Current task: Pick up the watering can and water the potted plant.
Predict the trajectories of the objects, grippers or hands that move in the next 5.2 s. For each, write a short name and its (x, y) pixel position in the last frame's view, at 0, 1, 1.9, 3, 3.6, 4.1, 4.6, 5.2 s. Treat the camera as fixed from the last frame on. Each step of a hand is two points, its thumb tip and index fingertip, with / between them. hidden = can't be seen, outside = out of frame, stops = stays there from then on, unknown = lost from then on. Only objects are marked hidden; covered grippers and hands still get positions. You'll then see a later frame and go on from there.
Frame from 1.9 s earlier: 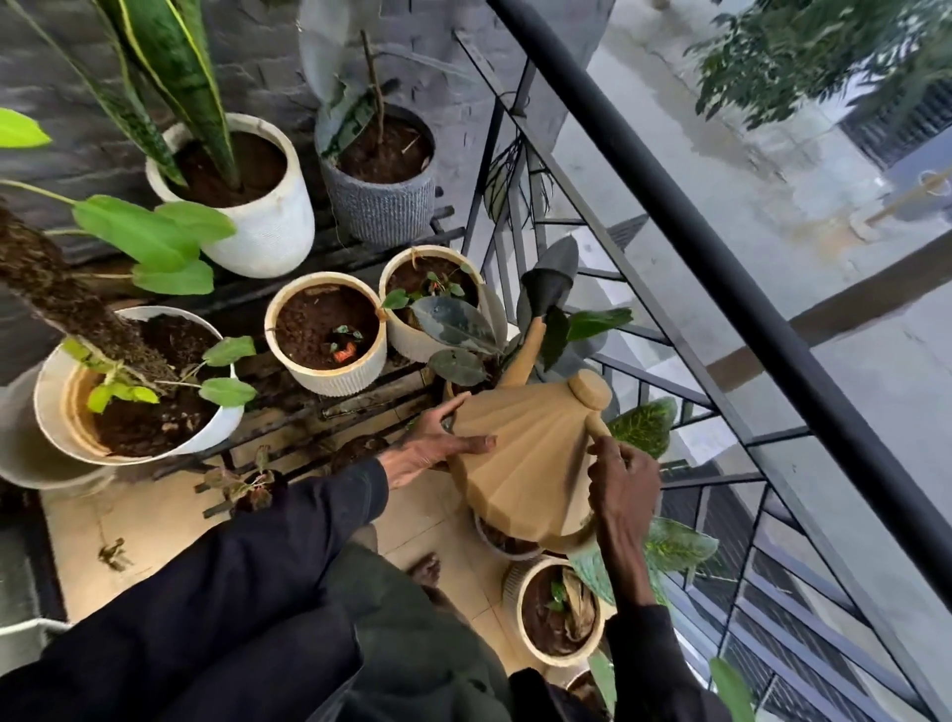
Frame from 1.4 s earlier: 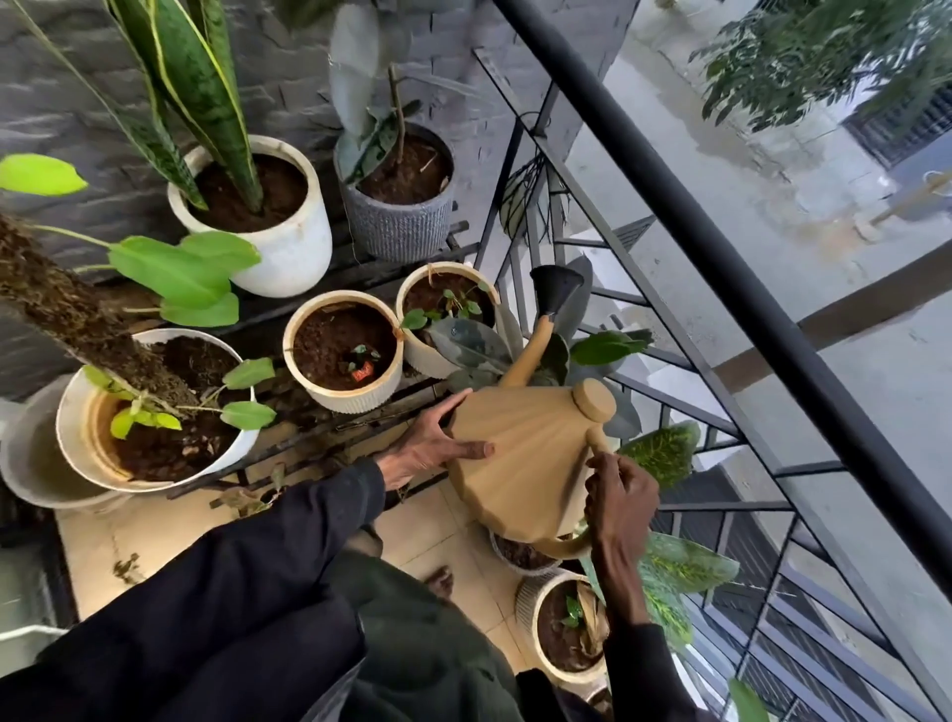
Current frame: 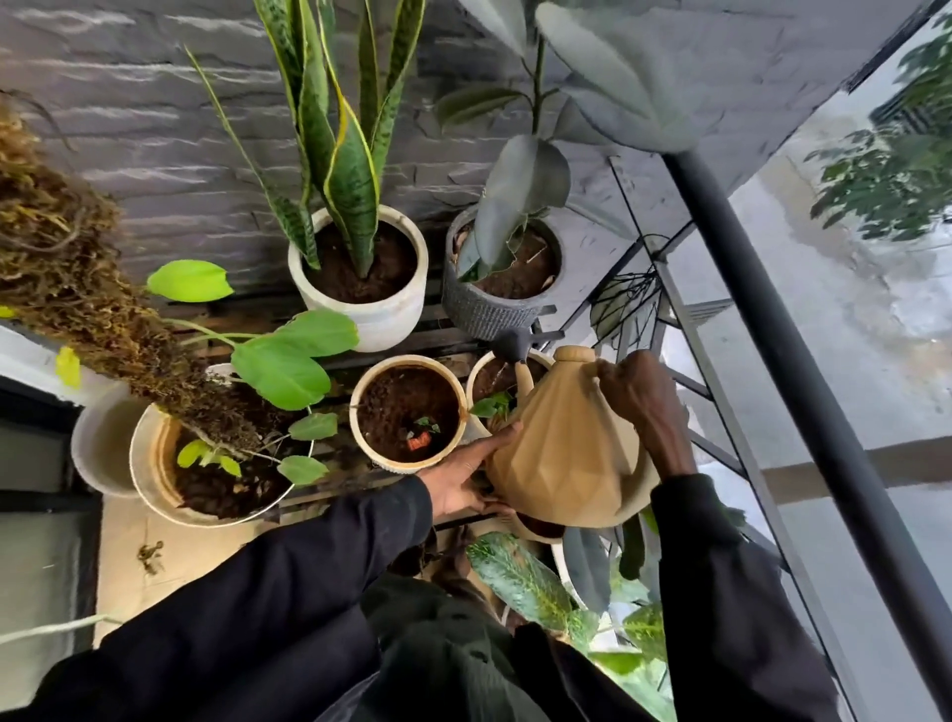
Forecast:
tan watering can with black nozzle: (567, 444) (601, 447) (603, 431) (643, 326) (649, 309) (654, 309) (657, 303) (655, 291)
left hand: (525, 427)/(520, 452) (568, 442)/(539, 442) (580, 446)/(524, 395) (607, 331)/(583, 350) (606, 319)/(595, 340) (609, 321)/(599, 339) (616, 317)/(600, 340) (614, 305)/(601, 332)
right hand: (610, 353)/(621, 371) (641, 378)/(648, 410) (685, 400)/(673, 444) (660, 224)/(692, 250) (656, 203)/(685, 225) (659, 206)/(688, 229) (658, 201)/(688, 210) (651, 185)/(683, 189)

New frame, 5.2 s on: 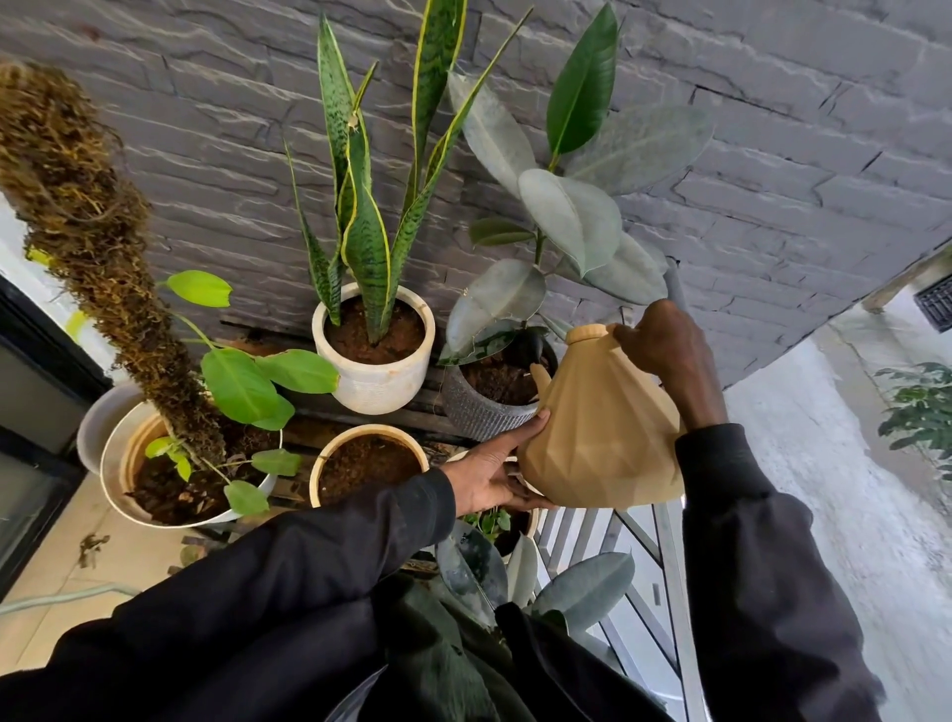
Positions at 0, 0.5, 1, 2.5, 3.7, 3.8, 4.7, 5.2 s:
tan watering can with black nozzle: (598, 421) (600, 425) (588, 465) (428, 420) (417, 350) (417, 348) (425, 351) (426, 390)
left hand: (551, 420)/(544, 448) (552, 424)/(545, 448) (542, 459)/(527, 467) (386, 428)/(384, 426) (359, 360)/(381, 386) (356, 356)/(381, 385) (367, 361)/(386, 391) (380, 402)/(385, 414)
right hand: (611, 326)/(640, 337) (615, 331)/(642, 335) (634, 395)/(649, 441) (464, 344)/(465, 379) (414, 239)/(443, 259) (412, 238)/(440, 254) (423, 238)/(452, 253) (444, 298)/(463, 335)

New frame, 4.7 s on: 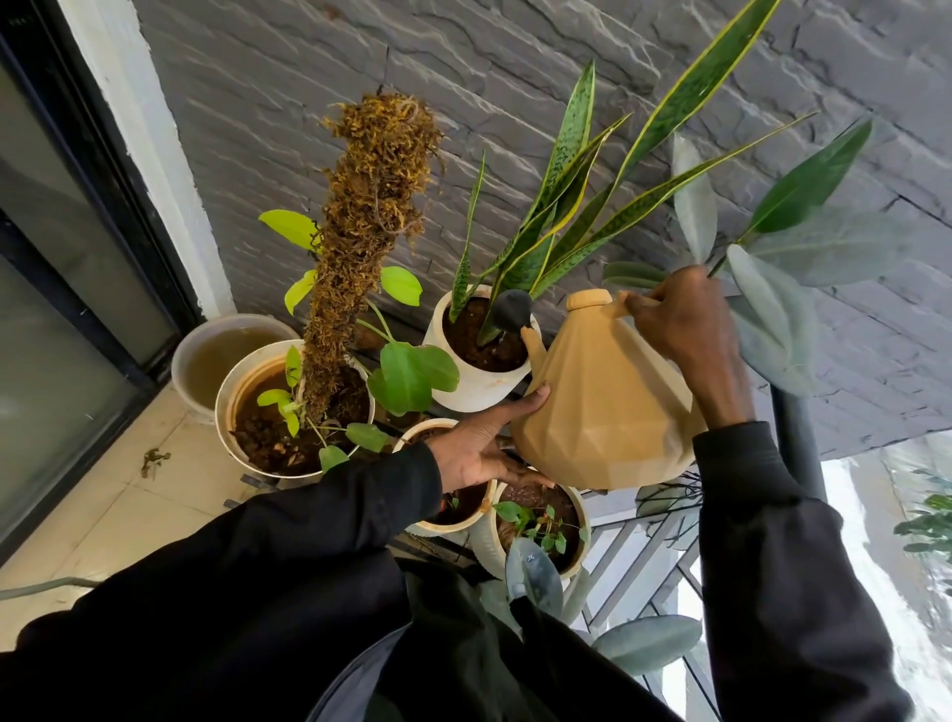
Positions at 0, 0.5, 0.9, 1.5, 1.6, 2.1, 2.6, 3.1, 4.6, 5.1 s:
tan watering can with black nozzle: (601, 397) (587, 430) (571, 458) (553, 517) (550, 530) (545, 567) (532, 545) (518, 537) (507, 603) (500, 627)
left hand: (555, 397)/(539, 418) (540, 430)/(526, 436) (532, 462)/(510, 432) (529, 528)/(482, 472) (527, 541)/(478, 490) (510, 571)/(483, 569) (494, 551)/(471, 557) (479, 541)/(454, 548) (460, 611)/(441, 550) (459, 646)/(430, 552)
right hand: (626, 293)/(650, 313) (628, 352)/(645, 393) (631, 414)/(629, 449) (619, 492)/(619, 523) (615, 499)/(617, 529) (590, 492)/(598, 523) (561, 457)/(575, 472) (548, 448)/(562, 461) (575, 561)/(574, 619) (592, 620)/(576, 648)

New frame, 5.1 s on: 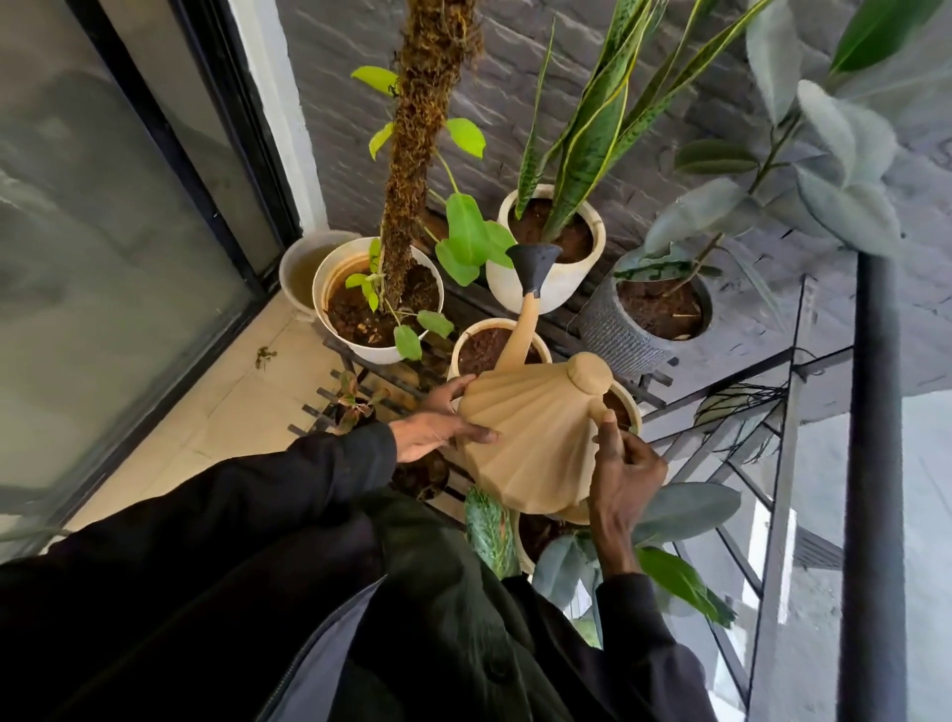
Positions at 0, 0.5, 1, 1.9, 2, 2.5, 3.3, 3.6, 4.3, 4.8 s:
tan watering can with black nozzle: (534, 432) (485, 412) (381, 376) (337, 308) (337, 306) (342, 304) (356, 320) (359, 348) (397, 381) (398, 437)
left hand: (498, 442)/(480, 383) (447, 427)/(441, 371) (346, 377)/(355, 362) (285, 307)/(321, 336) (285, 301)/(323, 334) (296, 299)/(324, 331) (316, 326)/(329, 343) (321, 350)/(326, 352) (376, 405)/(349, 361) (375, 462)/(346, 406)
right hand: (614, 412)/(601, 456) (552, 389)/(546, 430) (422, 320)/(432, 360) (337, 212)/(369, 219) (338, 208)/(371, 217) (344, 210)/(375, 214) (367, 231)/(395, 246) (395, 292)/(405, 328) (447, 343)/(450, 385) (458, 409)/(462, 450)

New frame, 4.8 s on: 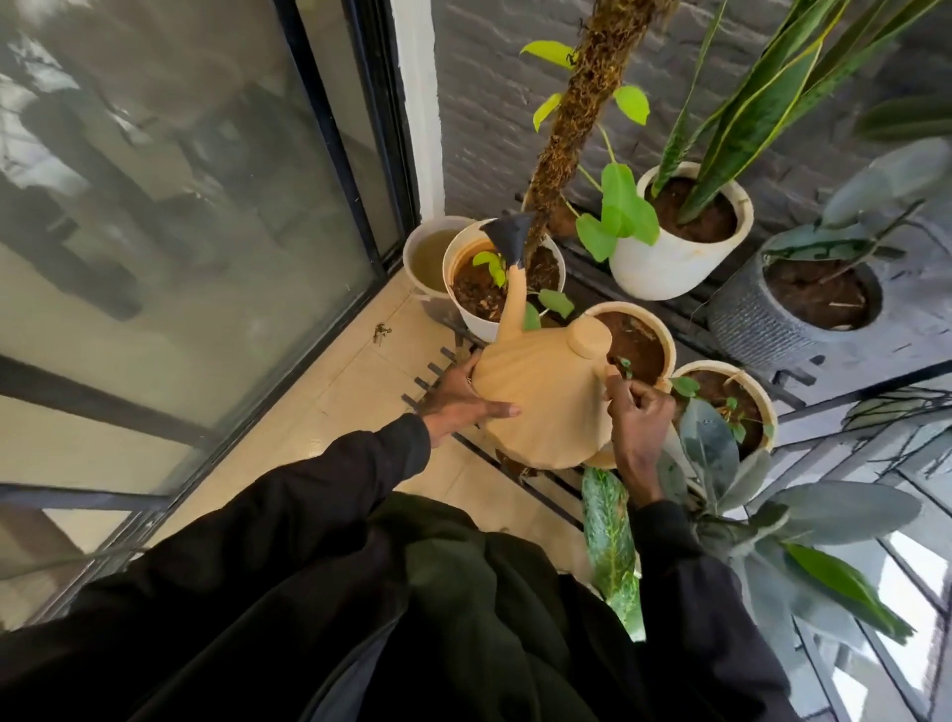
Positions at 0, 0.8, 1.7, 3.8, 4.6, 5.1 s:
tan watering can with black nozzle: (546, 393) (519, 534) (535, 510) (488, 513) (449, 458) (450, 437)
left hand: (526, 413)/(490, 364) (488, 529)/(484, 518) (502, 492)/(497, 506) (467, 512)/(471, 466) (426, 455)/(427, 444) (419, 435)/(428, 445)
right hand: (614, 368)/(609, 411) (565, 497)/(564, 537) (575, 457)/(585, 480) (534, 525)/(508, 540) (482, 427)/(475, 458) (474, 389)/(476, 408)

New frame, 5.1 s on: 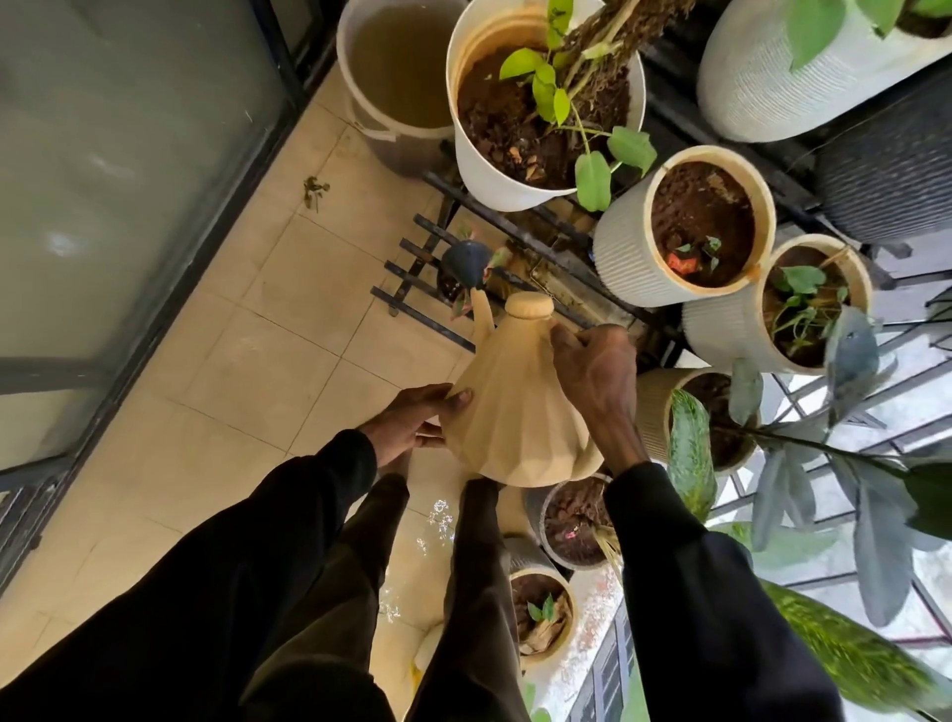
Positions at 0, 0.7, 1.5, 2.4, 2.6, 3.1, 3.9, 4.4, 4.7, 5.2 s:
tan watering can with black nozzle: (519, 397) (529, 377) (550, 393) (567, 396) (566, 394) (561, 376) (560, 367) (559, 364) (568, 378) (563, 420)
left hand: (469, 397)/(466, 394) (476, 376)/(474, 381) (498, 385)/(490, 383) (513, 389)/(498, 384) (512, 389)/(498, 386) (504, 369)/(500, 380) (504, 364)/(497, 379) (502, 364)/(497, 379) (507, 373)/(501, 382) (506, 400)/(494, 392)
right hand: (560, 325)/(574, 361) (559, 292)/(584, 306) (598, 310)/(614, 339) (615, 305)/(639, 332) (608, 298)/(634, 316) (598, 263)/(620, 274) (585, 252)/(605, 263) (583, 248)/(601, 262) (602, 281)/(624, 294) (633, 352)/(648, 392)

